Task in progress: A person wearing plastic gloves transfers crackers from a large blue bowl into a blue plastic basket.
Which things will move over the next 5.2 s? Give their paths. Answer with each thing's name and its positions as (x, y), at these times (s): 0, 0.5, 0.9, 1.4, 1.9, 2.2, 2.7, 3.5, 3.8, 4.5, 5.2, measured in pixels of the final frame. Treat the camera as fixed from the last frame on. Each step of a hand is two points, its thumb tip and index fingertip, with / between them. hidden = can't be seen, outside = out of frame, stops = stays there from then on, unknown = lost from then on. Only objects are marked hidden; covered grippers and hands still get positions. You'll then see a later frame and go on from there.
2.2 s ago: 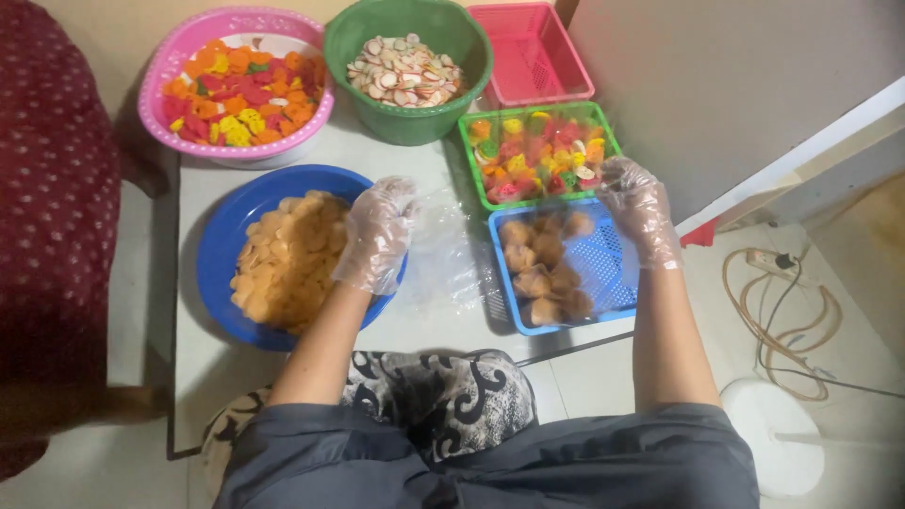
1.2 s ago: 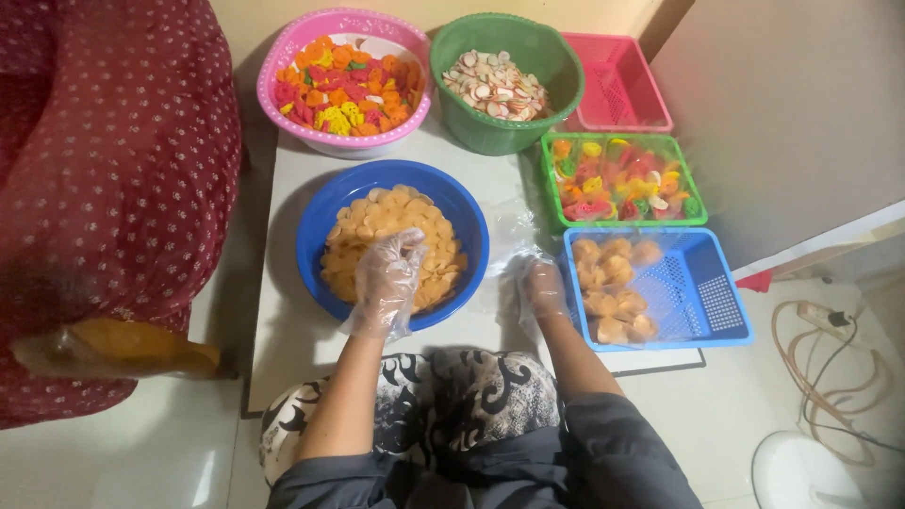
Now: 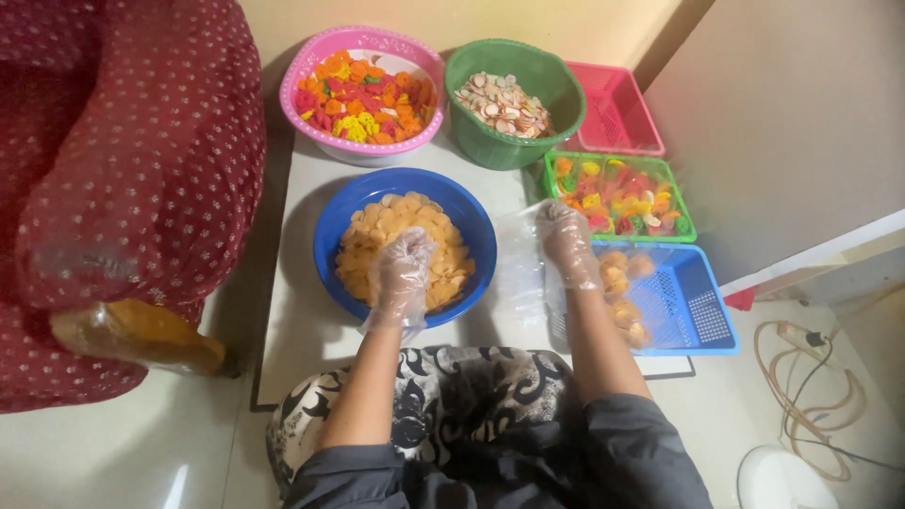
clear plastic bag: (520, 240) (437, 245) (431, 239) (442, 247) (428, 239) (422, 229) (412, 234) (358, 233) (362, 235) (385, 244) (394, 248)
left hand: (432, 244)/(423, 232) (410, 233)/(418, 224) (432, 249)/(425, 242) (445, 256)/(436, 253) (430, 239)/(412, 229) (416, 237)/(418, 233) (423, 228)/(399, 235) (348, 226)/(339, 212) (356, 228)/(347, 219) (382, 247)/(363, 229) (387, 241)/(377, 233)
right hand: (538, 221)/(535, 219) (467, 243)/(462, 234) (456, 235)/(453, 228) (458, 249)/(453, 234) (436, 244)/(437, 236) (434, 234)/(435, 229) (419, 237)/(420, 229) (412, 234)/(401, 222) (386, 249)/(388, 223) (435, 291)/(431, 285) (449, 276)/(439, 264)

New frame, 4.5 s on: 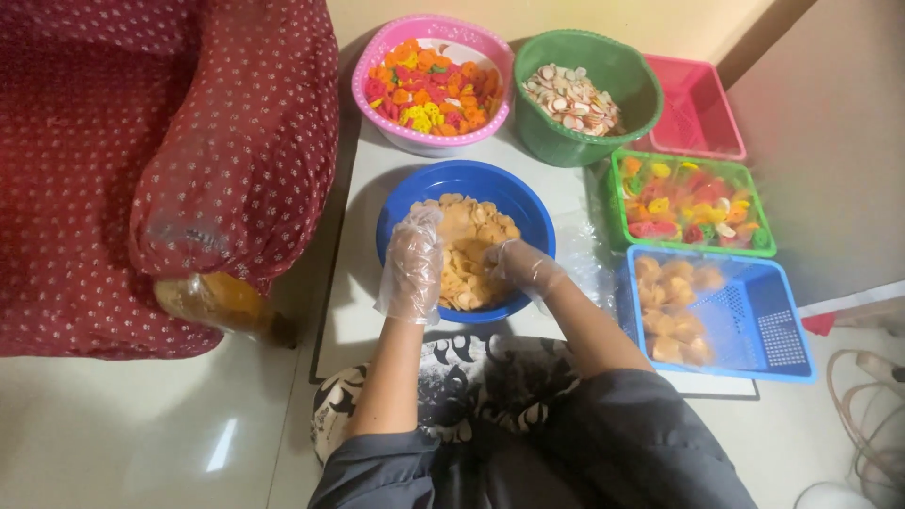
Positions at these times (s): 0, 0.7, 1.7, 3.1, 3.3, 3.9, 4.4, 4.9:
clear plastic bag: (452, 226) (460, 231) (469, 233) (468, 243) (468, 238) (457, 230) (468, 238) (468, 241)
left hand: (451, 229)/(434, 210) (454, 224)/(445, 215) (459, 221)/(449, 214) (453, 238)/(456, 223) (451, 228)/(452, 218) (446, 216)/(441, 218) (457, 225)/(456, 218) (455, 223)/(454, 217)
right hand: (492, 277)/(487, 270) (507, 262)/(497, 250) (490, 219)/(488, 207) (466, 230)/(464, 211) (476, 219)/(473, 201) (477, 288)/(477, 277) (503, 238)/(497, 237) (466, 229)/(470, 204)

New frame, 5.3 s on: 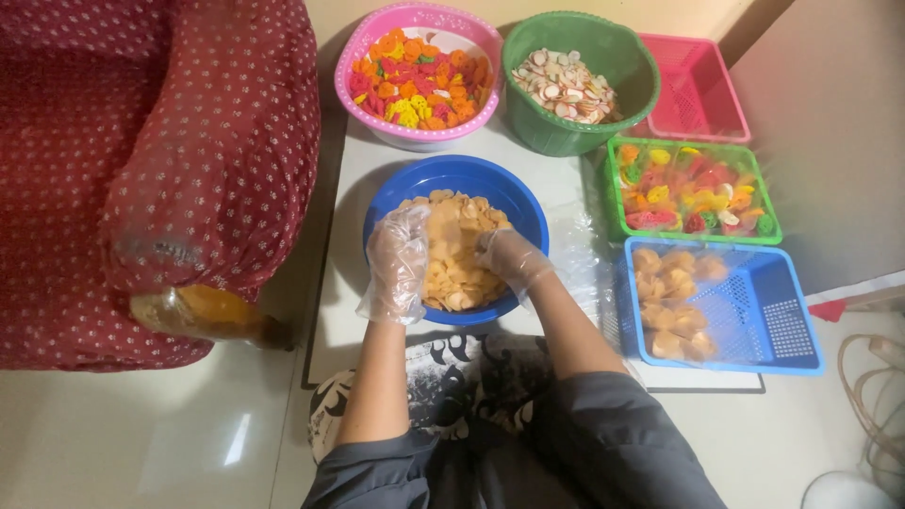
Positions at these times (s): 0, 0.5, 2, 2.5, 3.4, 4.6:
clear plastic bag: (443, 223) (443, 225) (449, 232) stops
left hand: (432, 214)/(424, 211) (431, 208)/(424, 203) (440, 215)/(432, 215) (445, 218)/(437, 216) stops
right hand: (466, 259)/(472, 246) (471, 270)/(474, 263) (466, 304)/(465, 287) (491, 247)/(488, 230) (491, 238)/(487, 228) (464, 272)/(465, 253)

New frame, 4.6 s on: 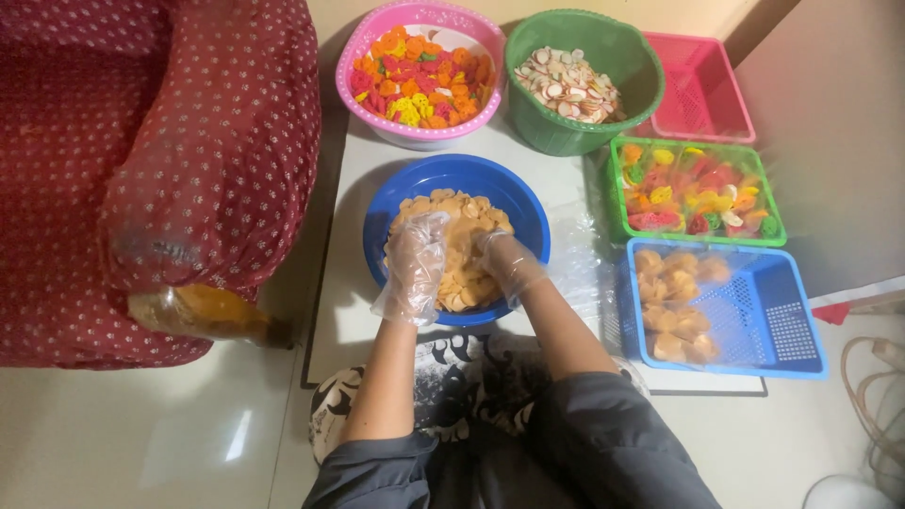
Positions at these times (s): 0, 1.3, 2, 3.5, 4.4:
clear plastic bag: (457, 233) (459, 238) (456, 238) (442, 233) (417, 225)
left hand: (448, 218)/(442, 214) (451, 225)/(450, 215) (449, 221)/(446, 211) (400, 237)/(416, 227) (434, 247)/(370, 236)
right hand: (465, 272)/(467, 252) (462, 219)/(461, 204) (454, 257)/(448, 240) (510, 193)/(510, 182) (496, 284)/(504, 277)

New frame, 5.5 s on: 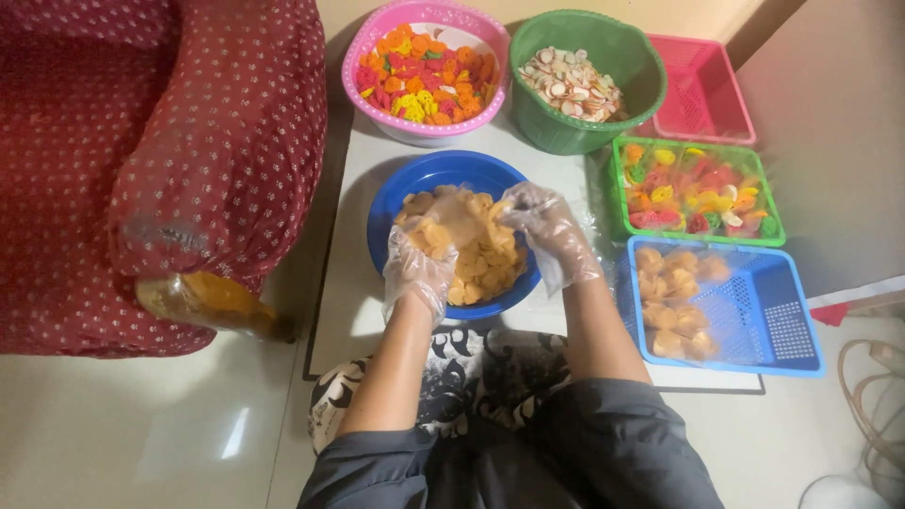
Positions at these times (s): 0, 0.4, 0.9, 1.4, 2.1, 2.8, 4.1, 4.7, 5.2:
clear plastic bag: (444, 226) (454, 232) (418, 219) (415, 222) (434, 227) (451, 231) (436, 228) (448, 233) (426, 225)
left hand: (458, 251)/(402, 228) (473, 251)/(425, 229) (433, 238)/(404, 225) (432, 239)/(399, 229) (444, 251)/(415, 228) (468, 256)/(444, 226) (457, 254)/(414, 225) (465, 256)/(429, 235) (399, 227)/(400, 217)
right hand: (497, 225)/(497, 212) (480, 206)/(487, 197) (467, 271)/(466, 265) (461, 285)/(458, 283) (495, 208)/(506, 197) (499, 196)/(500, 192) (502, 239)/(505, 235) (481, 209)/(491, 184) (505, 238)/(510, 242)

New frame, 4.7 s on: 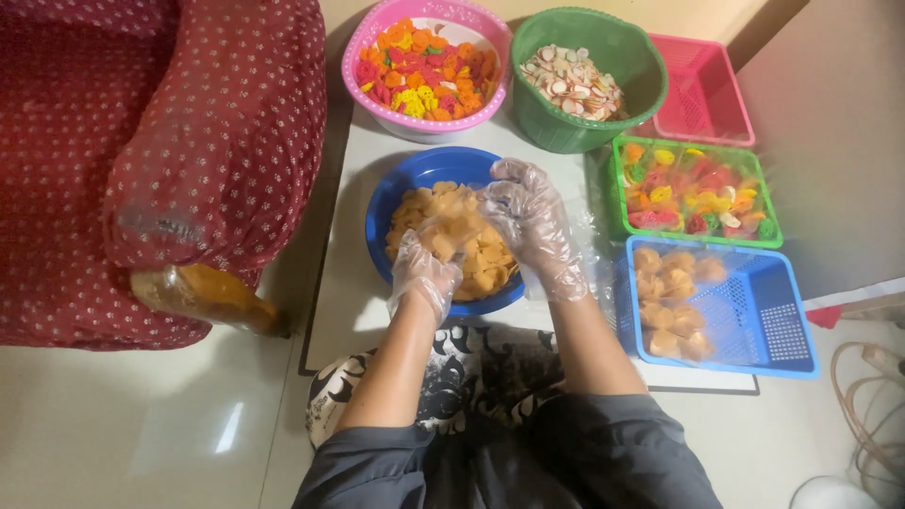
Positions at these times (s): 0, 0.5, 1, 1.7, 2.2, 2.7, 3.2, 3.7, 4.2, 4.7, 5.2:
clear plastic bag: (450, 229) (427, 221) (426, 218) (428, 221) (431, 223) (441, 226) (464, 242) (450, 228) (440, 222) (444, 227) (455, 230)
left hand: (466, 253)/(430, 231) (400, 222)/(401, 213) (403, 222)/(401, 211) (455, 242)/(417, 228) (459, 243)/(414, 226) (462, 252)/(427, 224) (476, 274)/(450, 245) (463, 253)/(432, 239) (462, 249)/(427, 229) (466, 249)/(423, 234) (472, 258)/(427, 239)
right hand: (483, 206)/(493, 181) (506, 236)/(511, 240) (472, 267)/(489, 261) (470, 280)/(464, 264) (465, 289)/(470, 267) (481, 250)/(483, 243) (496, 221)/(485, 203) (500, 212)/(498, 201) (495, 271)/(499, 270) (483, 279)/(492, 276) (505, 193)/(520, 192)

